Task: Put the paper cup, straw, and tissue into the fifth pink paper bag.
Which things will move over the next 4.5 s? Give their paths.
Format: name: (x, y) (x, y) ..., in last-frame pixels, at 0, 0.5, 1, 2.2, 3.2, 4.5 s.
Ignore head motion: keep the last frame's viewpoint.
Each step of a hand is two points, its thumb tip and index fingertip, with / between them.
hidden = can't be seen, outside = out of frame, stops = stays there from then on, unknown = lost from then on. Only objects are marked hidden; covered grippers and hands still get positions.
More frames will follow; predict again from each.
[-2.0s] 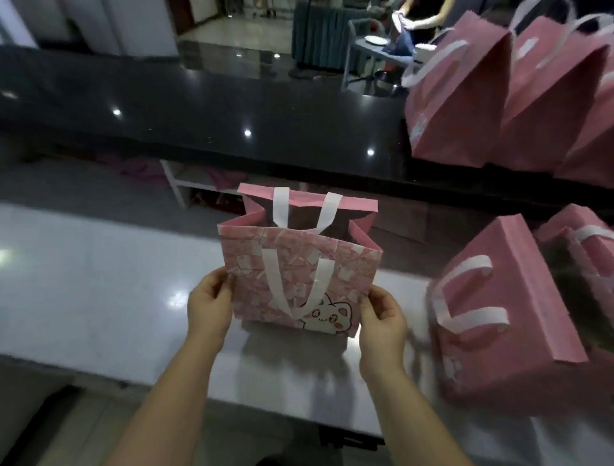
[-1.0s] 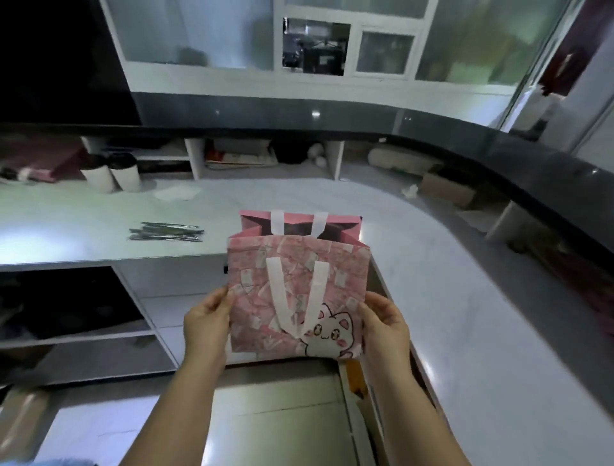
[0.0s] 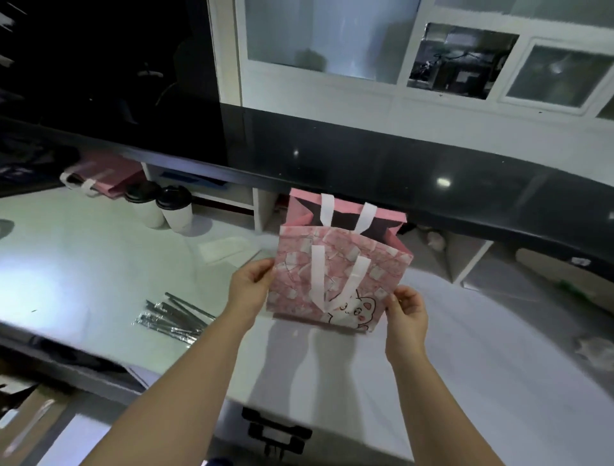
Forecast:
pink cat-print paper bag: (338, 269) (324, 269) (324, 269) (324, 269) (328, 290) (325, 294)
white paper cup with black lid: (177, 208) (177, 208) (177, 208) (330, 169) (317, 269) (299, 271)
left hand: (276, 271)/(278, 262) (247, 177)/(250, 163) (129, 188)/(137, 170) (281, 162)/(293, 141) (290, 275)/(309, 198) (276, 276)/(294, 202)
right hand: (387, 297)/(392, 291) (337, 173)/(336, 161) (163, 191)/(164, 178) (303, 162)/(307, 114) (308, 264)/(309, 222) (291, 269)/(286, 232)

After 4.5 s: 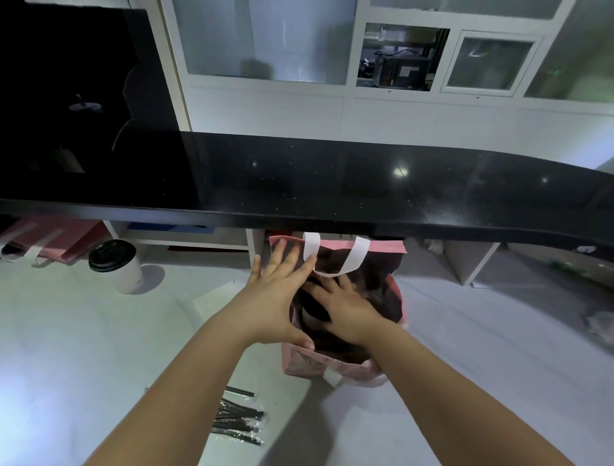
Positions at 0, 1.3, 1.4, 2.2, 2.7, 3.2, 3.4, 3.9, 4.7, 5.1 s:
pink cat-print paper bag: (338, 322) (362, 297) (362, 297) (362, 297) (362, 297) (362, 297) (350, 319) (337, 323) (343, 322) (342, 327)
white paper cup with black lid: (117, 266) (117, 266) (117, 266) (107, 273) (179, 176) (374, 218) (380, 255) (367, 300) (366, 310) hidden
left hand: (313, 340)/(315, 249) (161, 210)/(160, 184) (114, 233)/(113, 207) (6, 303)/(2, 278) (126, 166)/(120, 131) (330, 231)/(334, 204) (337, 280)/(339, 269) (347, 326)/(349, 239) (346, 329)/(338, 241) (347, 335)/(333, 244)
right hand: (317, 318)/(302, 277) (187, 224)/(175, 200) (151, 240)/(138, 216) (97, 281)/(83, 253) (169, 184)/(140, 126) (364, 229)/(369, 161) (375, 264)/(381, 205) (370, 308)/(351, 267) (371, 317)/(361, 273) (349, 326)/(354, 284)

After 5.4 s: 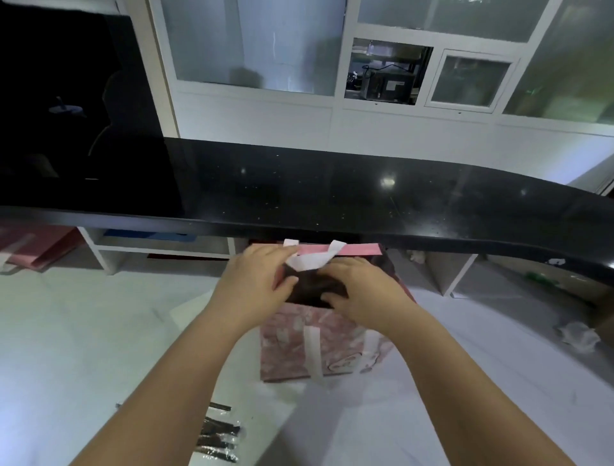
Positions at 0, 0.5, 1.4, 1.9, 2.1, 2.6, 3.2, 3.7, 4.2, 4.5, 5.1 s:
pair of wrapped black straws: hidden (180, 406) (164, 392) (155, 333) (141, 235) (320, 238) hidden hidden hidden hidden hidden
white tissue: (190, 312) (190, 312) (190, 312) (190, 312) (190, 312) (190, 312) (190, 312) (190, 312) (190, 312) (182, 308) (169, 218)
left hand: (297, 275)/(300, 238) (124, 367)/(125, 338) (99, 420)/(105, 394) (97, 391)/(101, 362) (137, 316)/(141, 290) (309, 286)/(307, 259) (289, 260)/(287, 230) (142, 297)/(144, 277) (136, 338)/(145, 322) (141, 334)/(151, 318) (160, 241)/(170, 223)
right hand: (323, 293)/(313, 268) (176, 368)/(166, 355) (181, 396)/(185, 400) (171, 345)/(171, 346) (157, 254)/(156, 253) (327, 265)/(316, 267) (318, 271)/(314, 261) (194, 288)/(187, 279) (217, 312)/(225, 296) (196, 320)/(205, 306) (207, 223)/(210, 216)

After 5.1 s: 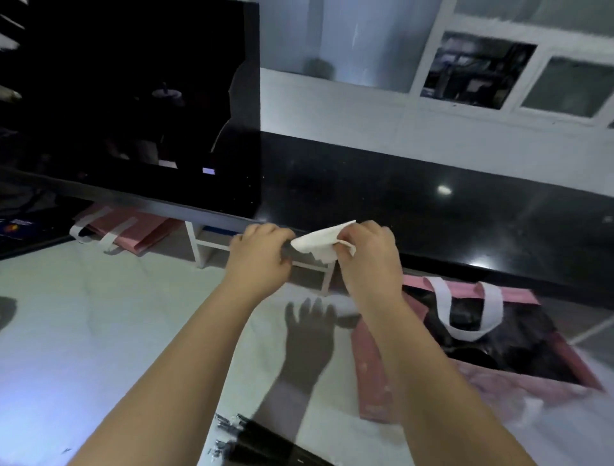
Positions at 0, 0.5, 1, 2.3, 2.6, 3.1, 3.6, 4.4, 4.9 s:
pink cat-print paper bag: (475, 356) (475, 356) (455, 372) (461, 389) (457, 381) (448, 380) (459, 389) (465, 390) (455, 382)
white tissue: (323, 241) (532, 300) (502, 350) hidden hidden hidden hidden hidden hidden
left hand: (285, 254)/(294, 235) (440, 303)/(437, 294) (438, 325)/(444, 276) (426, 363)/(437, 360) (426, 351)/(435, 355) (411, 339)/(401, 328) (416, 337)/(420, 324) (418, 335)/(426, 326) (414, 331)/(421, 324)
right hand: (340, 243)/(342, 235) (505, 292)/(509, 287) (474, 324)/(475, 304) (553, 382)/(546, 388) (546, 366)/(535, 368) (538, 362)/(550, 360) (530, 365)/(510, 344) outside/(576, 406) (538, 359)/(529, 352)

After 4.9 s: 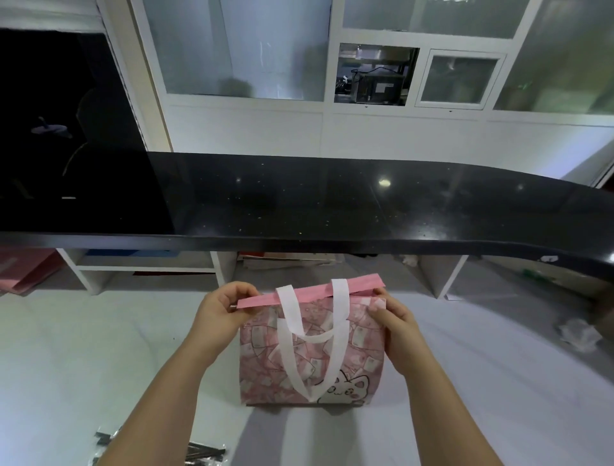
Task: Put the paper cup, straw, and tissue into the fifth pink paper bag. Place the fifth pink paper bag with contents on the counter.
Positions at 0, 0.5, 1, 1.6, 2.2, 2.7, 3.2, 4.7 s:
pink cat-print paper bag: (313, 343) (310, 348) (311, 351) (310, 350) (310, 354) (316, 340) (322, 326) hidden
left hand: (259, 305)/(262, 297) (253, 309)/(253, 301) (264, 316)/(256, 306) (295, 291)/(298, 276) (280, 308)/(280, 306) (255, 292)/(257, 290) (261, 353)/(269, 344) unknown
right hand: (364, 304)/(358, 301) (368, 307)/(384, 290) (369, 318)/(371, 301) (340, 299)/(330, 284) (355, 315)/(349, 312) (382, 293)/(373, 289) (372, 356)/(370, 339) unknown

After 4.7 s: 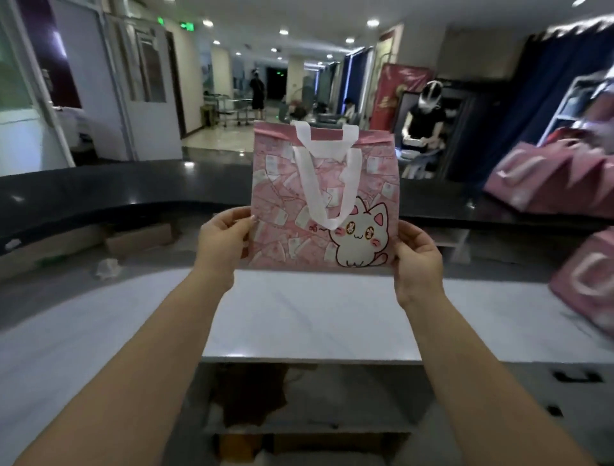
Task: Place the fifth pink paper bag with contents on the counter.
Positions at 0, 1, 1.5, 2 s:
pink cat-print paper bag: (324, 199) (509, 152) (502, 170) (500, 179)
left hand: (254, 217)/(260, 213) (482, 163)/(484, 159) (498, 188)/(500, 186) (483, 196)/(472, 187)
right hand: (390, 238)/(393, 225) (512, 190)/(528, 175) (514, 188)/(506, 186) (509, 195)/(512, 190)

